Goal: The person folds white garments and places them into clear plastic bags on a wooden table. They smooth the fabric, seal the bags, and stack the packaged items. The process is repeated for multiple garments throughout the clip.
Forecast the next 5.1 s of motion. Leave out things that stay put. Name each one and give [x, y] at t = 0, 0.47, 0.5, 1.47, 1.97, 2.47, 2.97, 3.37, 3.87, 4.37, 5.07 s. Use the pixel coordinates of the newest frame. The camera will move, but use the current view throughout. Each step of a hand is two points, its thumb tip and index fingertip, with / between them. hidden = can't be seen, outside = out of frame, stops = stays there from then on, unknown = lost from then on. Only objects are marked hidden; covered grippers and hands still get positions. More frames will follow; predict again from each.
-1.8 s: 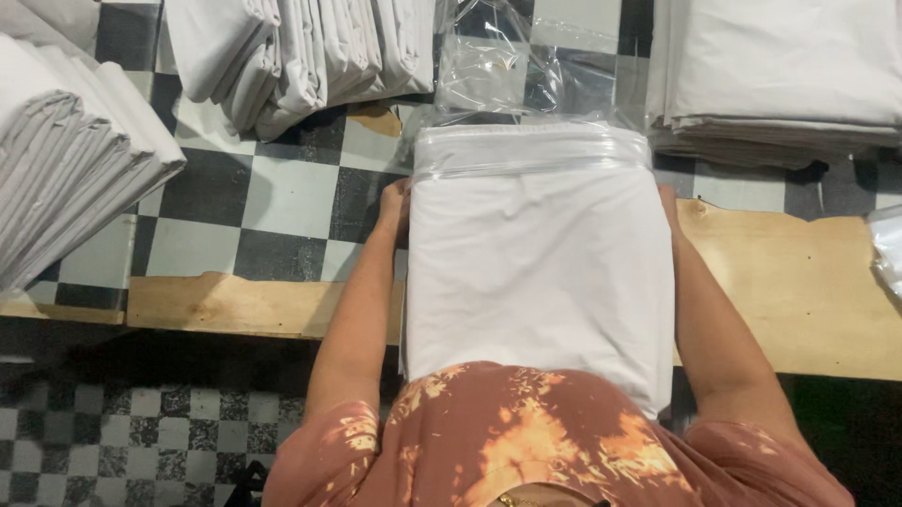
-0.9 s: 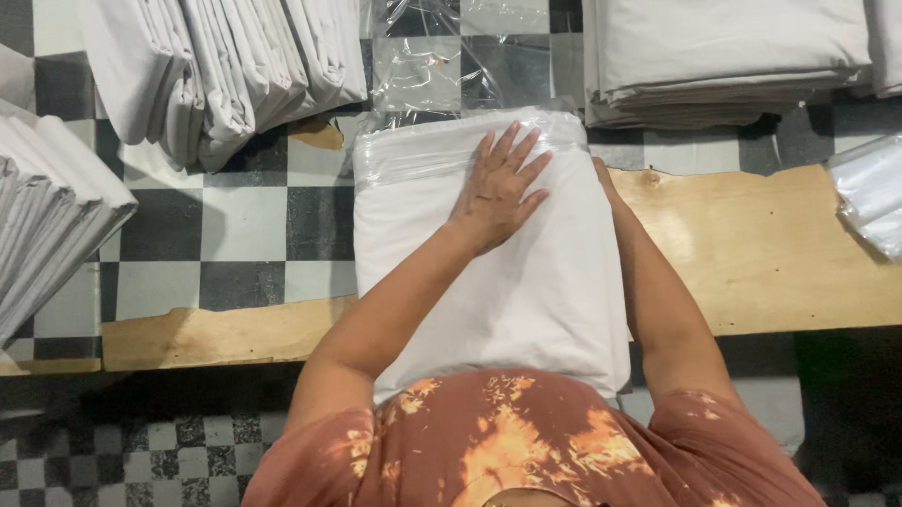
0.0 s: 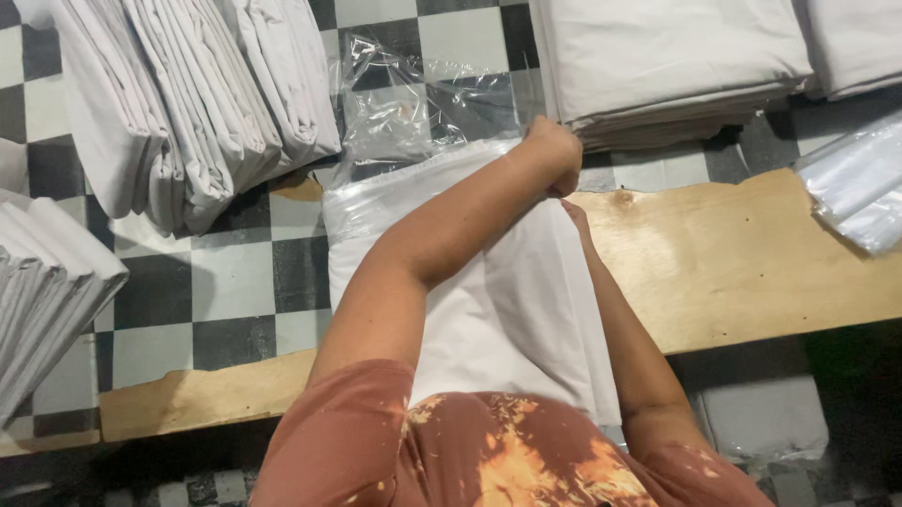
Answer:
stack of folded white garments: [472, 289] [462, 274] [465, 273] [449, 298] [457, 300] [454, 277] [446, 268] [442, 268] [465, 248] [469, 273] [483, 265]
clear plastic bag: [430, 130] [419, 115] [419, 114] [406, 127] [412, 129] [419, 123] [413, 128] [395, 132] [422, 116] [432, 142] [438, 136]
left hand: [544, 182]/[553, 168] [544, 169]/[547, 153] [544, 170]/[547, 155] [557, 215]/[564, 196] [549, 231]/[557, 207] [563, 252]/[539, 226] [552, 252]/[531, 191] [418, 200]/[423, 170] [341, 195]/[315, 181] [328, 238]/[320, 215] [348, 237]/[329, 205]
right hand: [547, 205]/[535, 196] [545, 200]/[530, 188] [543, 198]/[528, 186] [532, 192]/[525, 180] [530, 191]/[524, 179] [555, 187]/[552, 176] [541, 176]/[546, 181] [512, 197]/[523, 173] [538, 139]/[545, 121] [553, 174]/[559, 150] [559, 181]/[568, 167]

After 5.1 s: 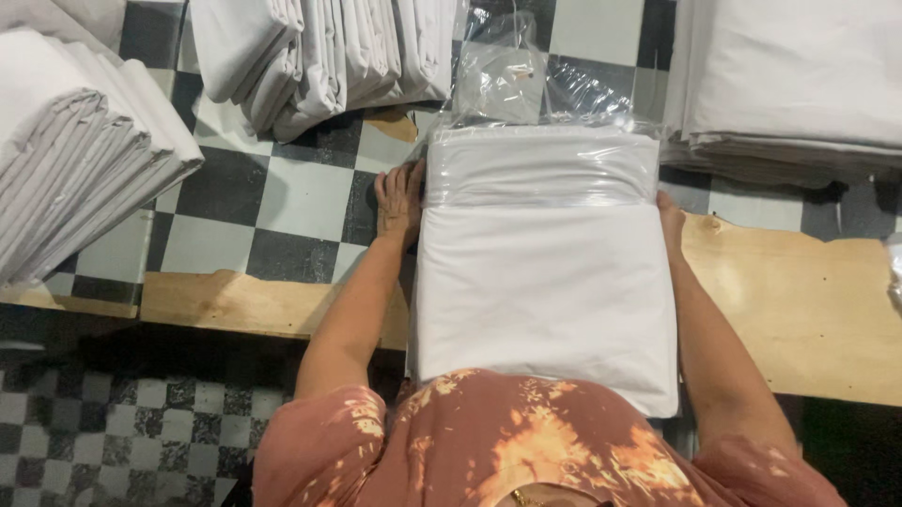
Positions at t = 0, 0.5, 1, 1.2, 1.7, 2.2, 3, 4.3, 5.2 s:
stack of folded white garments: [544, 261] [561, 259] [554, 256] [552, 251] [549, 241] [547, 250] [535, 253] [551, 256] [550, 250]
clear plastic bag: [544, 124] [566, 119] [559, 117] [559, 117] [552, 107] [551, 166] [537, 146] [554, 154] [552, 170]
left hand: [424, 197]/[418, 161] [445, 201]/[461, 198] [434, 244]/[416, 212] [488, 261]/[459, 207] [490, 144]/[497, 106] [438, 244]/[418, 202] [406, 210]/[405, 179] [465, 263]/[431, 212] [443, 237]/[421, 200]
right hand: [639, 202]/[651, 191] [646, 224]/[648, 216] [724, 245]/[731, 227] [640, 260]/[694, 218] [597, 150]/[600, 130] [659, 224]/[664, 212] [641, 210]/[634, 208] [668, 250]/[715, 210] [657, 226]/[666, 209]

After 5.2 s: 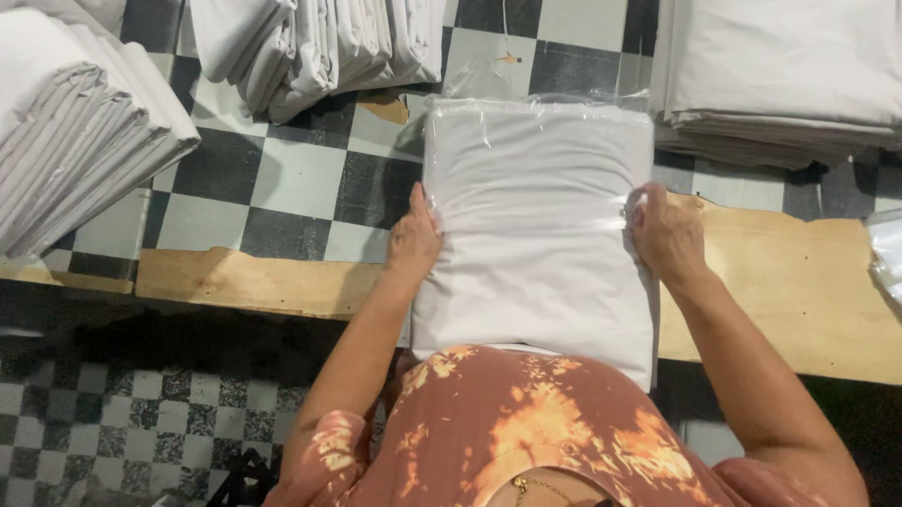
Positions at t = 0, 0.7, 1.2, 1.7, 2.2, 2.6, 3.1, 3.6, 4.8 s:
stack of folded white garments: [537, 235] [531, 241] [538, 239] [535, 248] [538, 229] [549, 235] [544, 245] [557, 250] [538, 242]
clear plastic bag: [538, 155] [534, 178] [543, 176] [539, 189] [542, 163] [549, 167] [546, 178] [563, 181] [541, 202]
left hand: [434, 221]/[412, 184] [407, 235]/[399, 211] [440, 175]/[436, 165] [408, 242]/[420, 226] [412, 209]/[420, 212] [432, 219]/[437, 222] [438, 249]/[444, 246] [417, 283]/[435, 289] [425, 269]/[414, 225]
right hand: [639, 210]/[647, 193] [652, 238]/[655, 226] [661, 189]/[626, 183] [635, 255]/[625, 242] [630, 241]/[613, 238] [628, 265]/[612, 264] [631, 266]/[617, 266] [652, 303]/[640, 305] [630, 280]/[641, 264]

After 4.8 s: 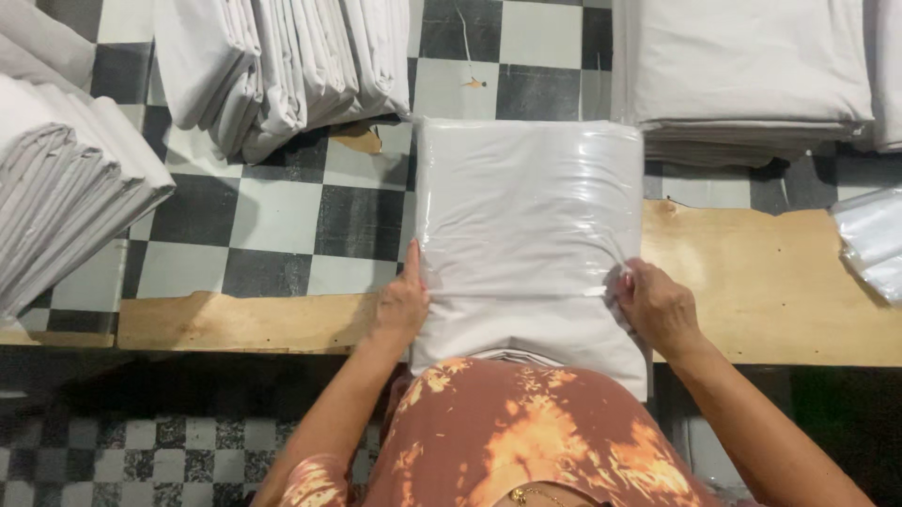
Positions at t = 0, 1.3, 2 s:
stack of folded white garments: [530, 246] [500, 242] [505, 243]
clear plastic bag: [528, 207] [495, 176] [497, 178]
left hand: [420, 284]/[406, 241] [394, 253]/[408, 252] [378, 274]/[374, 271]
right hand: [623, 276]/[632, 259] [579, 284]/[576, 280] [599, 261]/[609, 257]

